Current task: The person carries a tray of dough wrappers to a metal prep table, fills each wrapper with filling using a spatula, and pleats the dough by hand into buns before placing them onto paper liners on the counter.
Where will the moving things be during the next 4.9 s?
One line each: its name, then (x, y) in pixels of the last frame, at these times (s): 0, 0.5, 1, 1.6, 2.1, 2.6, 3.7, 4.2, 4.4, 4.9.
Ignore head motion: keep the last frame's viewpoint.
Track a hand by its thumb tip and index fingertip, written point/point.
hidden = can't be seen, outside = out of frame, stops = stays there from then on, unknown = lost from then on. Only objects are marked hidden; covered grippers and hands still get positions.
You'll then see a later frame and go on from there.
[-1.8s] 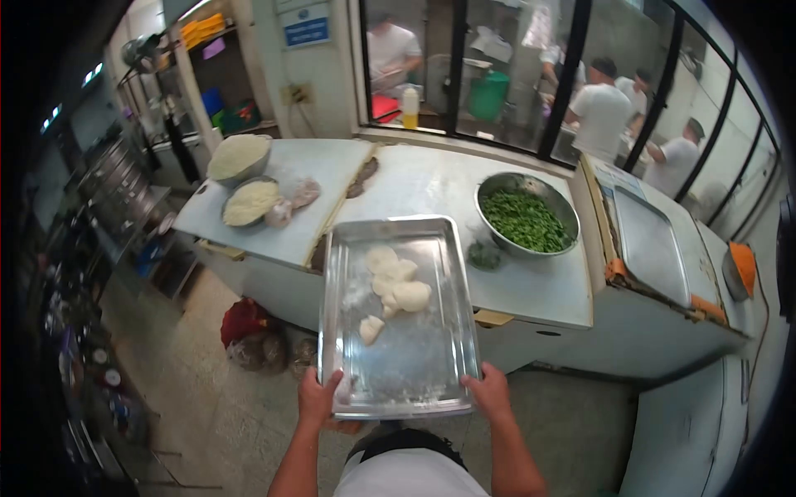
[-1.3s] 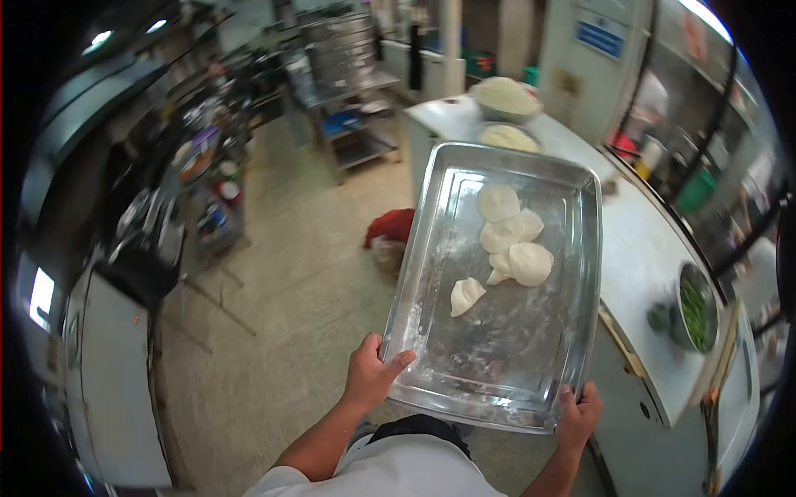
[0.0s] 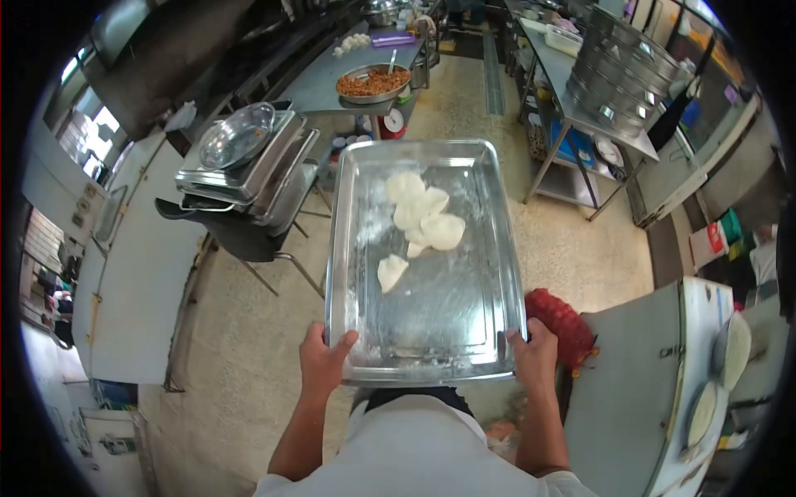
rectangular metal tray: (423, 261) (463, 146) (486, 94) (433, 66) (384, 68) (368, 64) stops
white dough wrapper: (392, 272) (439, 137) (471, 83) (428, 64) (384, 61) (375, 58) (379, 35) (383, 39) stops
white dough wrapper: (443, 231) (477, 128) (496, 82) (433, 58) (378, 61) (364, 59) stops
left hand: (356, 330)/(335, 337) (411, 163)/(390, 173) (457, 92)/(440, 102) (433, 69)/(427, 81) (407, 59)/(405, 70) (399, 49)/(397, 54) (378, 32)/(376, 36) (385, 36)/(384, 40) stops
right hand: (511, 329)/(518, 334) (524, 178)/(534, 184) (532, 108)/(539, 109) (472, 55)/(478, 55) (415, 48)/(419, 46) (378, 56)/(369, 58) (376, 37)/(372, 38) (380, 38)/(377, 39) stops

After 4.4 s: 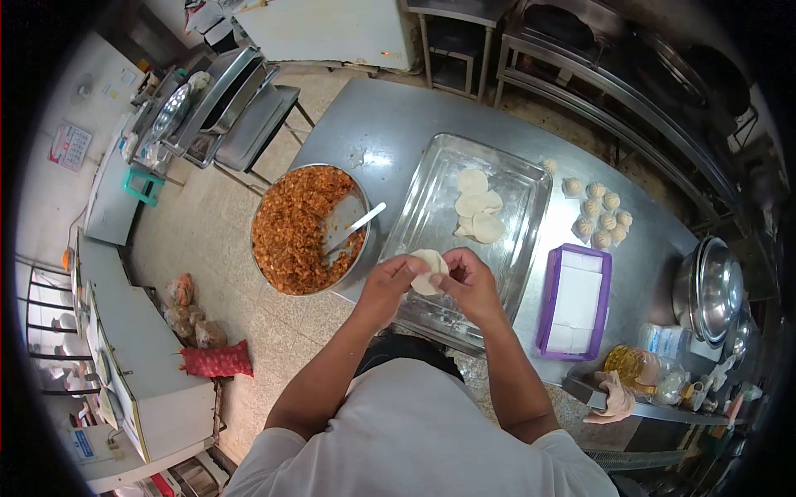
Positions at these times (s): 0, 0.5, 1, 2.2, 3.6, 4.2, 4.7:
white dough wrapper: (428, 271) (435, 273) (428, 279) (354, 284) (253, 280) (248, 257) (262, 256)
flat metal spatula: (354, 227) (354, 227) (354, 227) (354, 227) (325, 272) (317, 258) (289, 264)
left hand: (417, 262)/(428, 265) (427, 274)/(429, 278) (425, 278)/(418, 286) (354, 283)/(351, 272) (246, 274)/(254, 272) (239, 248)/(250, 238) (249, 246)/(260, 236)
right hand: (435, 273)/(438, 259) (453, 266)/(448, 255) (441, 273)/(439, 272) (387, 273)/(388, 257) (326, 277)/(324, 268) (322, 271)/(318, 260) (313, 278)/(300, 267)

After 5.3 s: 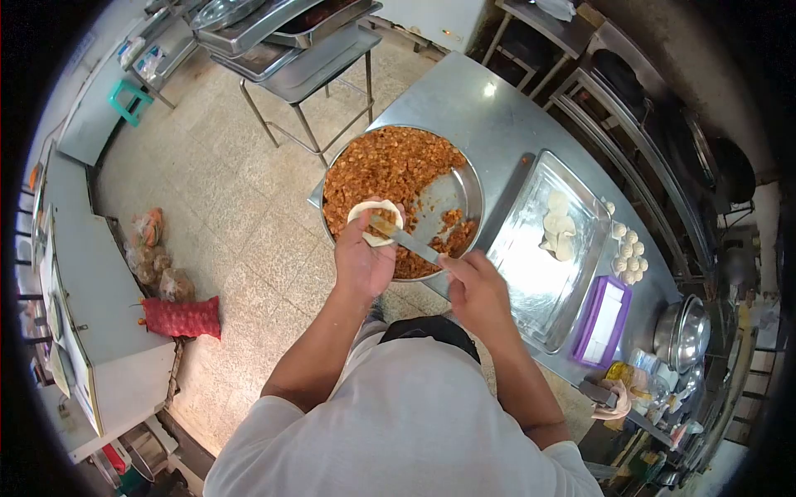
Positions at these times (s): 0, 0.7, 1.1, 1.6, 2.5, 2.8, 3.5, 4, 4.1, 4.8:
white dough wrapper: (376, 222) (383, 228) (374, 239) (445, 266) (462, 294) (465, 295) (467, 281) (471, 287) (468, 291) (467, 300)
flat metal spatula: (413, 244) (423, 250) (437, 271) (445, 268) (460, 262) stops
left hand: (363, 210)/(375, 197) (371, 215)/(378, 204) (366, 227)/(371, 214) (451, 267)/(450, 240) (474, 300)/(484, 266) (475, 305)/(485, 264) (474, 286)/(479, 266) (474, 293)/(484, 278) (475, 291)/(487, 277) (468, 299)/(483, 290)
right hand: (456, 274)/(446, 259) (466, 279)/(457, 263) (465, 287)/(459, 280) (469, 285)/(473, 278) (490, 287)/(495, 287) (489, 291)/(497, 290) (493, 283)/(495, 284) (493, 288)/(497, 285) (491, 288)/(495, 285) (488, 298)/(492, 291)

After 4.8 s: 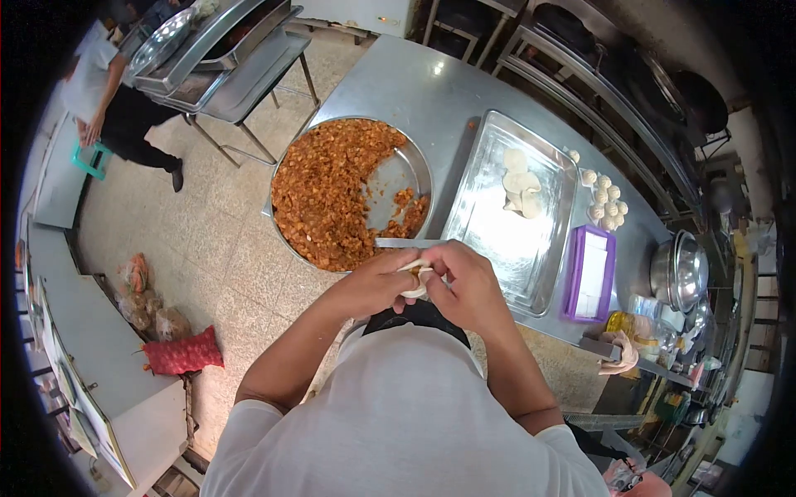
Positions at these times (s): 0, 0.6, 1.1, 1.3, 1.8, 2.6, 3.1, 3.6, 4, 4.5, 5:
white dough wrapper: (415, 277) (455, 264) (490, 263) (491, 263) (491, 262) (453, 255) (389, 257) (373, 246) (458, 256) (614, 305) (635, 344)
left hand: (416, 276)/(433, 264) (437, 224)/(455, 261) (471, 228)/(475, 260) (476, 230)/(471, 264) (468, 237)/(469, 257) (421, 216)/(447, 252) (381, 210)/(411, 245) (372, 210)/(397, 235) (418, 205)/(458, 231) (568, 294)/(564, 279) (580, 302)/(583, 289)
right hand: (435, 271)/(437, 263) (455, 267)/(461, 262) (480, 266)/(483, 260) (480, 267)/(483, 262) (479, 267)/(480, 261) (448, 270)/(455, 256) (403, 269)/(404, 255) (397, 261)/(394, 246) (428, 281)/(443, 246) (581, 306)/(570, 289) (595, 350)/(594, 340)

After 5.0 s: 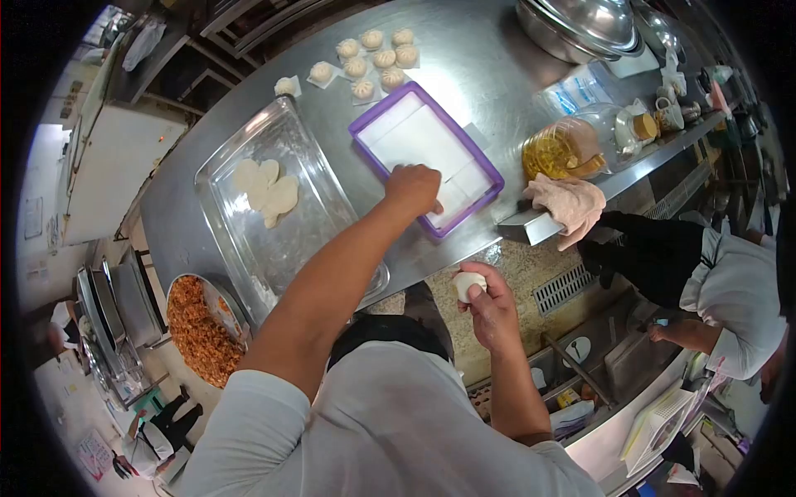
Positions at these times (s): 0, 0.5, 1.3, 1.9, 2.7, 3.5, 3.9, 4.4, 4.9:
white dough wrapper: (469, 286) (470, 252) (366, 256) (275, 232) (286, 109) (190, 195) hidden hidden hidden
white dough wrapper: (282, 194) (282, 194) (282, 194) (282, 194) (284, 193) (254, 281) (217, 395) (218, 409) (213, 406)
flat metal spatula: (247, 335) (247, 335) (247, 335) (247, 335) (247, 335) (247, 335) (247, 336) (216, 327) (243, 340)
white square paper liner: hidden hidden (374, 236) (302, 223) (299, 115) hidden hidden hidden hidden
left hand: (440, 202)/(431, 183) (440, 198)/(428, 180) (378, 235)/(375, 208) (273, 245)/(276, 226) (280, 196)/(274, 194) (218, 307)/(238, 289) (192, 399)/(200, 375) (210, 410)/(207, 400) (212, 411)/(213, 409)
right hand: (470, 283)/(465, 262) (471, 252)/(465, 233) (390, 253)/(389, 220) (311, 226)/(300, 203) (291, 136)/(294, 120) (244, 291)/(239, 273) (252, 338)/(238, 326) (207, 330)/(212, 323) (237, 344)/(241, 339)

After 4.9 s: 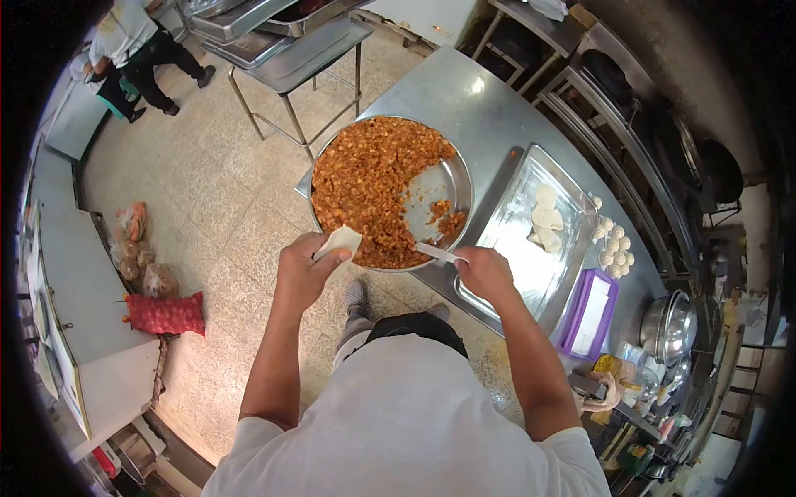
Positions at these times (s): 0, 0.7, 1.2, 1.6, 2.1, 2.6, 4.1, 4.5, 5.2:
white dough wrapper: (341, 244) (395, 229) (377, 221) (349, 229) (350, 229) (380, 228) (420, 247) (440, 264) (446, 274)
flat metal spatula: (440, 253) (427, 244) (416, 243) (434, 245) (452, 247) (417, 247) hidden hidden hidden
left hand: (348, 249)/(336, 245) (375, 205)/(397, 202) (364, 207)/(376, 197) (338, 216)/(349, 203) (344, 215)/(352, 205) (364, 211)/(384, 202) (424, 243)/(422, 226) (454, 272)/(445, 240) (456, 280)/(458, 253)
right hand: (460, 259)/(458, 257) (461, 272)/(457, 258) (461, 269)/(453, 255) (464, 257)/(457, 246) (469, 266)/(468, 250) (457, 279)/(442, 260) (439, 280)/(441, 275) (456, 281)/(463, 285) (475, 272)/(478, 276)

